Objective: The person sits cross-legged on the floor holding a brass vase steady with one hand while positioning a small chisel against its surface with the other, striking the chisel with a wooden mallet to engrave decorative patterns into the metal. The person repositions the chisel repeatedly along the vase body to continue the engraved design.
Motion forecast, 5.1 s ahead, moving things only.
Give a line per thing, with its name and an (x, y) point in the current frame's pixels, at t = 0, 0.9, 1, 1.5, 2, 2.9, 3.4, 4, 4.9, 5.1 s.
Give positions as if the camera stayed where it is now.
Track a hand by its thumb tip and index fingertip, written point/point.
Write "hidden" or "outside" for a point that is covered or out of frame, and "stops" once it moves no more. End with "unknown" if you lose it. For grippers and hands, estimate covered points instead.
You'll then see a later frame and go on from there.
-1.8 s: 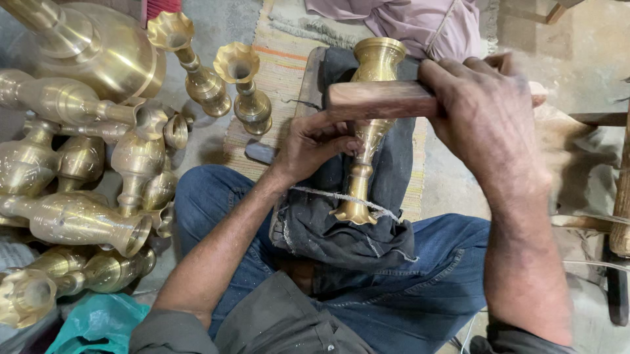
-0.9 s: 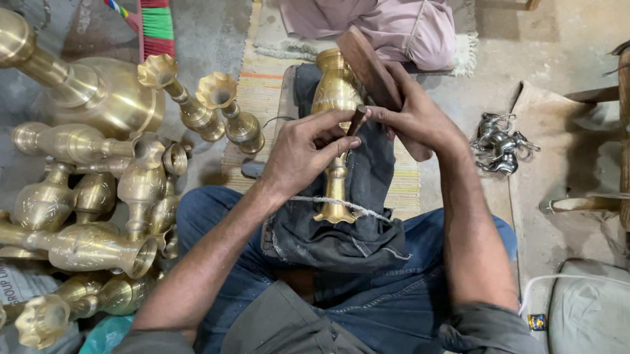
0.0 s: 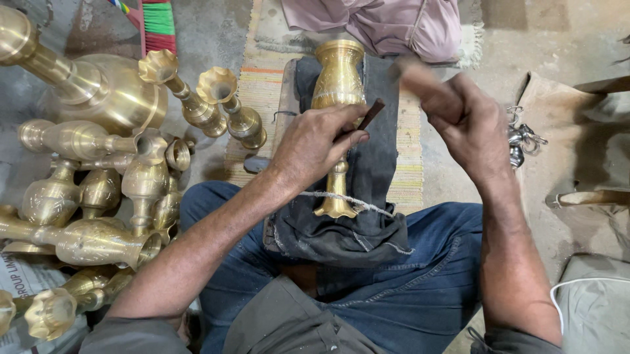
wooden mallet stick: (433, 92) (435, 87) (418, 101) (417, 97) (429, 73) (416, 97) (403, 74) (393, 86) (382, 78) (396, 74)
small metal chisel: (369, 117) (366, 118) (364, 121) (360, 119) (353, 119) (345, 123) (339, 121) (334, 126) (353, 113) (364, 117)
left hand: (366, 142)/(367, 114) (363, 143)/(366, 112) (364, 143)/(367, 114) (356, 144)/(357, 120) (351, 139)/(356, 110) (348, 145)/(353, 119) (342, 145)/(347, 115) (342, 146)/(345, 119) (353, 138)/(351, 110) (367, 138)/(367, 108)
right hand: (427, 114)/(447, 94) (427, 113)/(447, 93) (430, 122)/(442, 100) (434, 109)/(448, 92) (426, 113)/(445, 82) (424, 103)/(436, 86) (415, 94)/(428, 71) (407, 92)/(420, 76) (351, 109)/(359, 43) (383, 110)/(403, 76)

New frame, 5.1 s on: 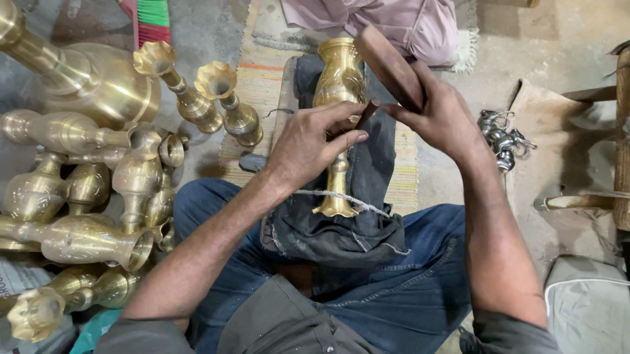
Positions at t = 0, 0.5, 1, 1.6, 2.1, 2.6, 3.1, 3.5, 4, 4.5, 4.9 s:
wooden mallet stick: (396, 75) (460, 69) (418, 102) (428, 84) (412, 99) (427, 71) (416, 98) (409, 95) (392, 74) (395, 91) (351, 59)
small metal chisel: (364, 117) (370, 117) (366, 119) (365, 118) (358, 120) (354, 118) (348, 123) (344, 122) (340, 119) (338, 126) (297, 106)
left hand: (367, 138)/(367, 108) (367, 142)/(370, 112) (363, 141)/(360, 118) (362, 141)/(363, 113) (358, 142)/(361, 120) (354, 142)/(363, 112) (349, 145)/(353, 115) (347, 144)/(354, 114) (343, 144)/(347, 115) (340, 141)/(343, 115) (310, 118)/(306, 95)
right hand: (382, 110)/(403, 78) (427, 102)/(449, 92) (430, 122)/(444, 101) (424, 118)/(440, 91) (423, 109)/(440, 93) (419, 104)/(444, 93) (429, 106)/(436, 87) (422, 102)/(430, 81) (415, 88)/(423, 70) (399, 92)/(402, 64) (338, 111)/(363, 47)

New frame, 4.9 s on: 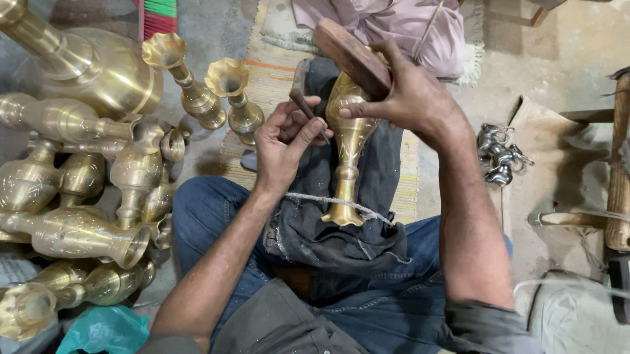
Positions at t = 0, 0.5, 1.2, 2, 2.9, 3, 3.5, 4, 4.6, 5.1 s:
wooden mallet stick: (362, 65) (403, 95) (453, 80) (446, 89) (425, 111) (438, 80) (423, 111) (411, 88) (409, 99) (388, 71)
small metal chisel: (306, 108) (374, 127) (372, 127) (375, 127) (363, 130) (362, 127) (356, 131) (350, 126) (343, 130) (341, 129)
left hand: (319, 121)/(315, 98) (374, 151)/(379, 116) (367, 153)/(370, 125) (371, 151)/(372, 123) (360, 151)/(366, 126) (358, 149)/(365, 117) (356, 153)/(359, 127) (350, 150)/(357, 121) (347, 150)/(351, 124) (347, 151)/(351, 124)
right hand: (346, 116)/(375, 54) (379, 115)/(396, 69) (432, 113)/(457, 104) (435, 122)/(464, 88) (432, 117)/(448, 102) (429, 112)/(454, 99) (427, 120)/(441, 102) (423, 102)/(438, 88) (413, 98)/(424, 84) (405, 104)/(419, 75)

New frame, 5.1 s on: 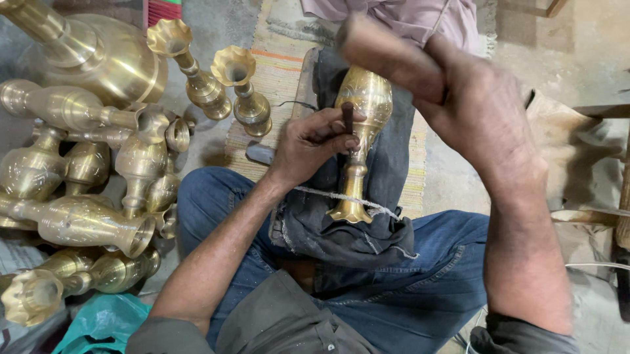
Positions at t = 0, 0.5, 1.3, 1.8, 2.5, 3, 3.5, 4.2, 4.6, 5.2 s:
wooden mallet stick: (399, 61) (358, 56) (435, 72) (385, 175) (395, 136) (401, 139) (409, 123) (384, 114) (421, 104) (409, 98)
small metal chisel: (348, 120) (301, 102) (384, 123) (320, 142) (340, 122) (351, 143) (344, 148) (331, 154) (339, 151) (341, 154)
knotted white cord loop: (348, 198) (348, 198) (348, 198) (346, 199) (358, 153) (361, 164) stops
left hand: (353, 143)/(358, 116) (315, 112)/(311, 90) (381, 145)/(383, 114) (323, 159)/(327, 146) (339, 130)/(342, 121) (356, 166)/(358, 139) (351, 167)/(348, 140) (349, 170)/(336, 153) (355, 170)/(340, 155) (355, 173)/(341, 153)
right hand: (416, 96)/(431, 65) (350, 111)/(375, 21) (406, 105)/(431, 76) (373, 212)/(372, 181) (379, 165)/(396, 149) (385, 164)/(396, 144) (396, 150)/(415, 130) (401, 129)/(408, 102) (410, 108)/(415, 82) (418, 117)/(425, 81)

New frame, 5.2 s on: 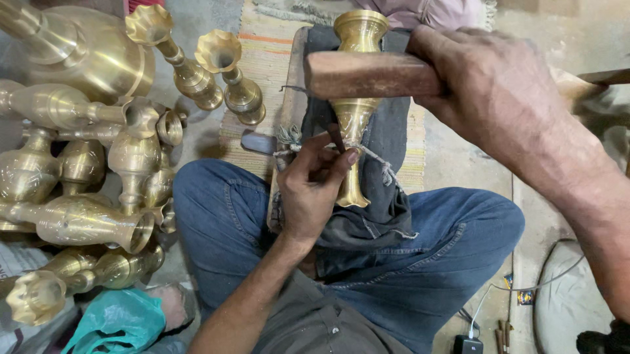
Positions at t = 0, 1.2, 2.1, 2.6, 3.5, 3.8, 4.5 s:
wooden mallet stick: (404, 76) (398, 76) (432, 90) (431, 95) (431, 101) (398, 92) (418, 79)
right hand: (413, 95)/(419, 56) (415, 98)/(421, 61) (428, 87)/(431, 69) (421, 100)/(424, 77) (423, 97)/(431, 81) (410, 102)/(423, 74) (431, 86)/(434, 58)

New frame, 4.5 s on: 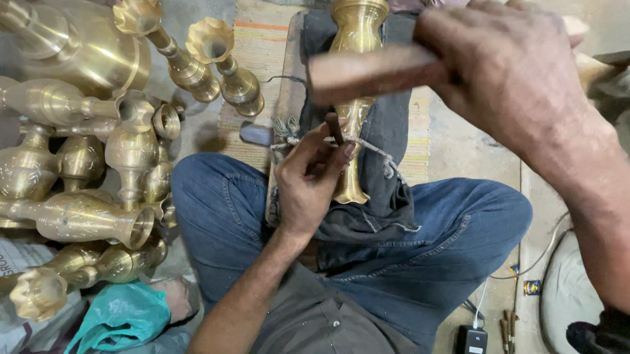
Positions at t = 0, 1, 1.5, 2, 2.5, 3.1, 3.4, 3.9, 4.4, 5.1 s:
wooden mallet stick: (418, 65) (417, 90) (417, 91) (415, 89) (410, 57) (416, 91) (407, 64) (409, 61) (406, 64) (408, 92)
left hand: (351, 148)/(334, 123) (354, 150)/(340, 122) (354, 150)/(343, 125) (356, 150)/(343, 123) (356, 154)/(350, 124) (355, 150)/(349, 125) (355, 156)/(352, 128) (354, 156)/(353, 129) (353, 157)/(354, 134) (346, 161)/(351, 134)
right hand: (432, 72)/(436, 42) (428, 95)/(432, 72) (424, 95)/(430, 71) (429, 91)/(429, 64) (424, 85)/(443, 54) (429, 94)/(434, 72) (431, 84)/(445, 57) (434, 84)/(448, 53) (424, 98)/(433, 63) (417, 95)/(423, 71)

